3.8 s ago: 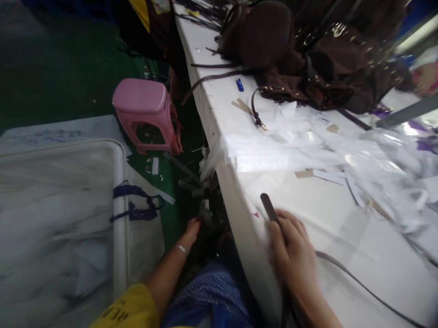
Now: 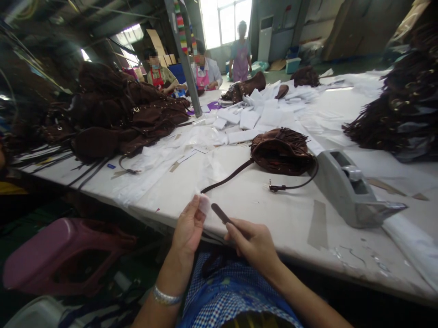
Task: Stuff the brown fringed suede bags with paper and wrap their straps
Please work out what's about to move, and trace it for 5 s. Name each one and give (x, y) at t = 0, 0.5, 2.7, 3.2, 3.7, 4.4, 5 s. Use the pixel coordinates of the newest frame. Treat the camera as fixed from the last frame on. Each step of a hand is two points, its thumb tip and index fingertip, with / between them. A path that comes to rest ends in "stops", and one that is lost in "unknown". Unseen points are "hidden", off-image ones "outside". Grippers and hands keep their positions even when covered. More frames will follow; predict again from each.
brown fringed suede bag with strap: (281, 151) (284, 152) hidden (163, 242) (205, 195) (282, 156) (274, 157)
clear plastic strap sleeve: (207, 178) (210, 177) (44, 311) (138, 268) (151, 265) (142, 273) (129, 292)
left hand: (199, 197)/(198, 196) (203, 197)/(202, 196) outside (130, 265)/(146, 262) (143, 262)/(159, 269) (154, 265)/(147, 281) (148, 249)/(157, 256)

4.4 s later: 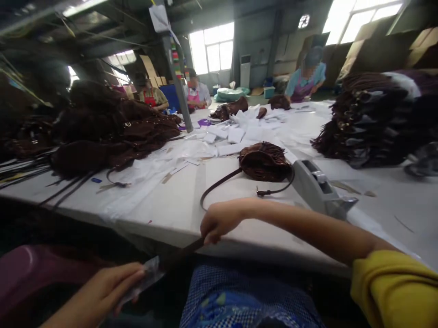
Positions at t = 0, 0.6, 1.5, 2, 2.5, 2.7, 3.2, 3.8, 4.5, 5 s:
brown fringed suede bag with strap: (264, 162) (258, 163) (253, 158) (237, 178) (248, 163) (259, 159) (264, 148) (259, 153) (256, 160) (257, 163)
clear plastic strap sleeve: (140, 281) (127, 302) (148, 319) (127, 276) (163, 227) (174, 216) (148, 231) (171, 225) (185, 215) (191, 214)
left hand: (154, 269)/(144, 291) (147, 255)/(154, 264) (179, 261)/(186, 262) (130, 172)/(140, 177) (186, 132)/(190, 142) (200, 144)/(200, 156) (181, 178)/(180, 190) (194, 180)/(192, 190) (208, 182)/(205, 191) (220, 176)/(219, 184)
right hand: (204, 249)/(211, 246) (200, 215)/(194, 224) (210, 210)/(215, 218) unknown

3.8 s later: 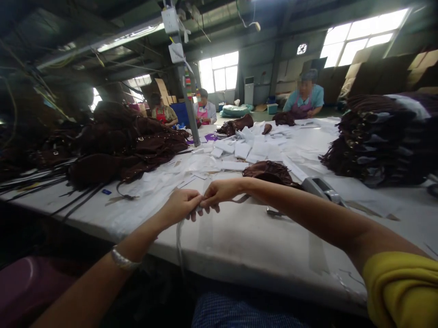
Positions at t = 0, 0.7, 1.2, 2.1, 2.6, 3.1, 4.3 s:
brown fringed suede bag with strap: (269, 173) (265, 178) (265, 181) (266, 181) (266, 182) (278, 179) (269, 182)
clear plastic strap sleeve: (180, 246) (192, 234) (198, 234) (213, 235) (213, 242) (211, 227) (215, 220)
left hand: (204, 198)/(202, 209) (216, 200)/(213, 209) (228, 193)/(226, 201) (227, 187)/(228, 194) (238, 199)/(236, 196) (206, 247)/(206, 258) (196, 245)/(191, 256)
right hand: (203, 209)/(208, 212) (234, 200)/(227, 199) (239, 194)/(231, 187) (236, 195)/(235, 195) (234, 207)/(224, 194) (247, 188)/(237, 185) (239, 204)/(234, 199)

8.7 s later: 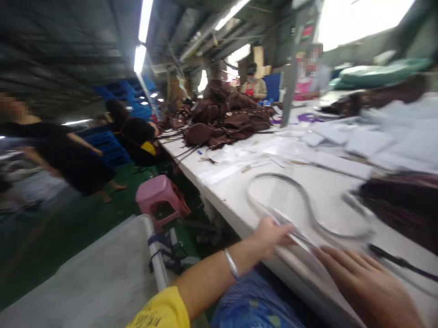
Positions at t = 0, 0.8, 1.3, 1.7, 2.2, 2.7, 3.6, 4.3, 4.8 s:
brown fringed suede bag with strap: (404, 210) outside outside outside outside outside outside outside outside
clear plastic strap sleeve: (281, 180) (287, 181) (295, 183) (296, 184) (302, 187) (305, 189) (310, 195) (311, 204) (315, 213)
left hand: (304, 226)/(299, 231) (305, 253)/(310, 257) (320, 275)/(338, 279) (320, 270)/(319, 269) (330, 283)/(339, 284) (340, 281)/(338, 268) (329, 270)/(367, 275) (353, 289)/(400, 280) (380, 316)/(429, 298)

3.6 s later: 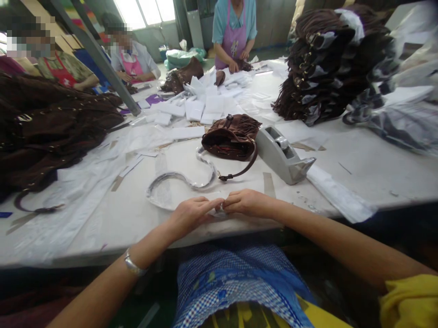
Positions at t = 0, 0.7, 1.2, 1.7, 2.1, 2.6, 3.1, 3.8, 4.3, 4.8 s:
clear plastic strap sleeve: (171, 176) (177, 181) (183, 186) (186, 192) (187, 195) (188, 197) (193, 194) (198, 196) (198, 196) (187, 190)
left hand: (211, 215)/(222, 200) (224, 213)/(230, 190) (235, 215)/(239, 188) (234, 215)/(238, 188) (231, 215)/(238, 194) (230, 212)/(240, 193) (231, 213)/(234, 209) (234, 219)/(238, 209) (230, 222)/(236, 211) (224, 223)/(232, 207)
right hand: (231, 212)/(223, 219) (236, 216)/(231, 214) (241, 215)/(235, 211) (240, 215)/(235, 209) (242, 213)/(237, 209) (244, 211)/(237, 208) (245, 211)/(239, 211) (246, 214)/(240, 213) (245, 214)/(238, 214) (240, 215)/(236, 214)

